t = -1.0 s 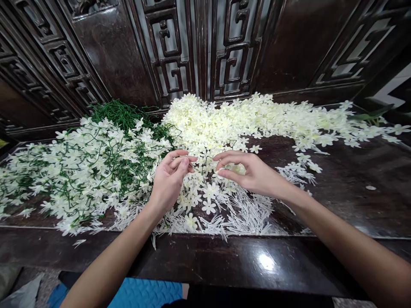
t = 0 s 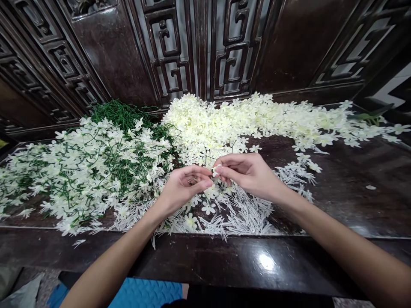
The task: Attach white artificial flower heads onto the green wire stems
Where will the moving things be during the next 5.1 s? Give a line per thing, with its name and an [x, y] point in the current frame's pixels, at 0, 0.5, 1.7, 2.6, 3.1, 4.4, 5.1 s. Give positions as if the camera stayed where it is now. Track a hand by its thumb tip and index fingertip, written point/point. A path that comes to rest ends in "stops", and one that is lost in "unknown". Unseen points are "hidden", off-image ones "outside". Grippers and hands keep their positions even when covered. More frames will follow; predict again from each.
green wire stem: [207, 169] [205, 173] [204, 167] [208, 175] [208, 175] [206, 178] [191, 174]
white artificial flower head: [216, 171] [212, 177] [217, 169] [212, 176] [213, 177] [212, 181] hidden
left hand: [214, 182]/[214, 175] [212, 178]/[215, 179] [201, 168]/[207, 169] [210, 175]/[211, 188] [209, 175]/[210, 191] [207, 183]/[216, 191] [190, 159]/[183, 155]
right hand: [216, 171]/[213, 175] [211, 181]/[209, 179] [216, 172]/[218, 171] [214, 177]/[212, 179] [216, 178]/[210, 185] [215, 185]/[209, 190] [210, 200]/[210, 194]

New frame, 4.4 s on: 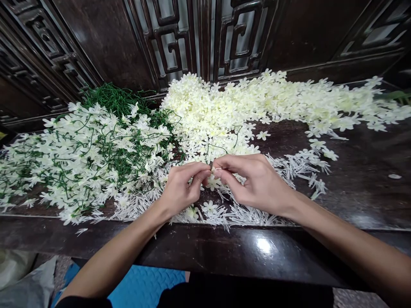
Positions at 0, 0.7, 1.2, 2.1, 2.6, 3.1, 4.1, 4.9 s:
green wire stem: [208, 168] [191, 164] [193, 164] [189, 169] [196, 181] [189, 171] [193, 171] [192, 168]
white artificial flower head: hidden hidden [209, 159] [196, 154] [203, 165] [202, 164] [204, 170] [200, 167]
white plastic flower stamen: hidden hidden hidden hidden [217, 181] [212, 170] [212, 166] [208, 162]
left hand: [208, 173]/[218, 181] [189, 147]/[182, 143] [211, 169]/[207, 153] [205, 163]/[208, 172] [212, 189]/[209, 189] [203, 167]/[207, 163] [195, 173]/[213, 167] [195, 168]/[207, 162]
right hand: [218, 175]/[211, 181] [212, 191]/[211, 184] [217, 176]/[217, 176] [214, 186]/[212, 187] [226, 197]/[229, 200] [221, 177]/[217, 181] [218, 172]/[213, 177] [216, 170]/[212, 161]

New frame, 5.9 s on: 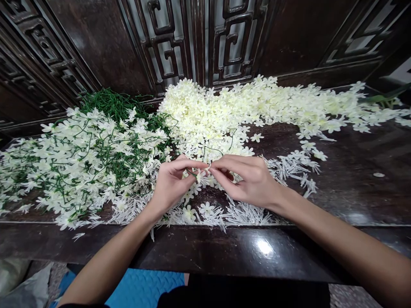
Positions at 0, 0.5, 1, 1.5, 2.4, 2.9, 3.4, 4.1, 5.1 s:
green wire stem: [191, 174] [191, 173] [190, 173] [189, 170] [192, 160] [201, 166] [203, 166] [205, 166] [203, 171]
white artificial flower head: hidden hidden hidden hidden [173, 157] [180, 173] [174, 173] [180, 178] [184, 181]
white artificial flower head: [202, 175] [203, 172] [204, 169] [208, 167] [211, 166] [215, 161] [213, 165] [212, 165] [210, 171]
left hand: [197, 174]/[211, 169] [193, 173]/[211, 162] [191, 172]/[209, 167] [194, 171]/[207, 161] [202, 165]/[198, 147] [208, 177]/[206, 166] [205, 169]/[204, 166] [207, 171]/[209, 167] [206, 173]/[211, 173]
right hand: [215, 171]/[203, 174] [213, 171]/[201, 175] [210, 174]/[201, 159] [209, 171]/[204, 173] [209, 169]/[209, 172] [212, 166]/[213, 168] [212, 168]/[210, 174] [213, 168]/[210, 174] [214, 172]/[206, 175]

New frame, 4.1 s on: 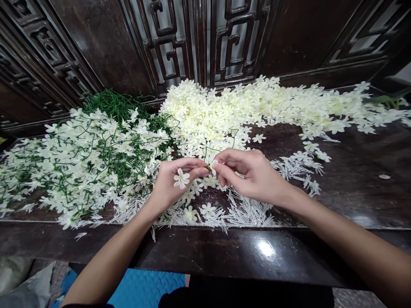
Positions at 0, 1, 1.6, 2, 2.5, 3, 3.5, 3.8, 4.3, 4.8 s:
green wire stem: [206, 167] [205, 171] [204, 174] [204, 166] [205, 167] [209, 155] [209, 151] [162, 144] hidden hidden
green wire stem: hidden hidden hidden hidden hidden hidden hidden [214, 150] [213, 144] [203, 158]
white artificial flower head: [182, 179] [186, 182] [189, 187] [190, 183] [193, 179] hidden hidden hidden hidden hidden
white artificial flower head: [214, 166] [212, 172] [211, 175] [213, 165] [213, 168] [225, 153] [225, 150] hidden hidden hidden
left hand: [208, 172]/[210, 168] [207, 174]/[212, 174] [198, 181]/[208, 175] [195, 175]/[207, 166] [198, 173]/[210, 168] [199, 166]/[196, 137] [202, 164]/[203, 156] [158, 140]/[158, 138] [119, 133]/[100, 120] [203, 165]/[195, 154]
right hand: [215, 169]/[212, 174] [215, 173]/[207, 176] [212, 176]/[206, 180] [210, 181]/[206, 161] [216, 173]/[203, 173] [220, 157]/[221, 158] [223, 155]/[224, 152] [229, 138]/[226, 140] [226, 152]/[219, 151] [219, 164]/[205, 167]

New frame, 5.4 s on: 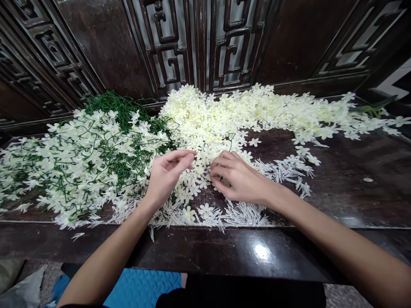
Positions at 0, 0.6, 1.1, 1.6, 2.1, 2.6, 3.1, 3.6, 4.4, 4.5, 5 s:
green wire stem: [195, 158] [196, 172] [194, 167] [195, 170] [196, 170] [194, 171] [195, 171] [196, 164] [203, 167] stops
white artificial flower head: hidden [208, 172] [206, 163] [207, 168] [207, 169] [208, 169] [209, 171] [217, 160] [214, 165] [212, 167] [212, 169]
left hand: [196, 159]/[198, 155] [210, 175]/[209, 168] [202, 166]/[204, 164] [205, 168]/[205, 165] [207, 171]/[207, 166] [207, 173]/[210, 168] [206, 172]/[207, 167] [204, 170]/[205, 151] [208, 173]/[209, 167] [208, 173]/[211, 169] [208, 173]/[211, 170]
right hand: [213, 180]/[211, 183] [210, 173]/[209, 173] [215, 166]/[215, 166] [211, 171]/[211, 168] [211, 172]/[207, 170] [211, 174]/[207, 171] [209, 183]/[201, 162] [214, 167]/[217, 167] [214, 169]/[214, 169] [212, 171]/[212, 173] [211, 173]/[210, 174]

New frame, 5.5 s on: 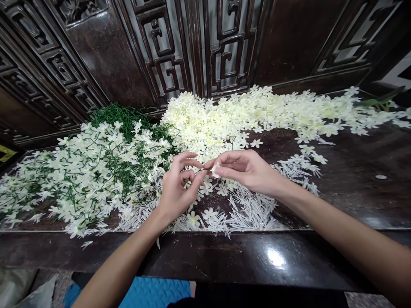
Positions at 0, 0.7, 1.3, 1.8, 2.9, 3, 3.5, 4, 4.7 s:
green wire stem: [204, 169] [208, 172] [208, 175] [208, 174] [208, 181] [208, 181] [212, 195] [210, 196] [208, 192]
white artificial flower head: [216, 169] [215, 170] [213, 172] [212, 173] [209, 176] [209, 176] [207, 180] [210, 181] [210, 184]
left hand: [206, 174]/[199, 156] [208, 176]/[208, 171] [207, 177]/[214, 173] [207, 175]/[213, 173] [207, 173]/[210, 185] [208, 174]/[211, 184] [208, 174]/[211, 188] [206, 176]/[213, 185] [204, 181]/[212, 189]
right hand: [213, 174]/[211, 173] [215, 171]/[214, 175] [215, 175]/[211, 178] [215, 175]/[212, 177] [216, 179]/[208, 179] [217, 179]/[207, 179] [216, 180]/[205, 183] [216, 179]/[205, 180] [213, 184]/[204, 186]

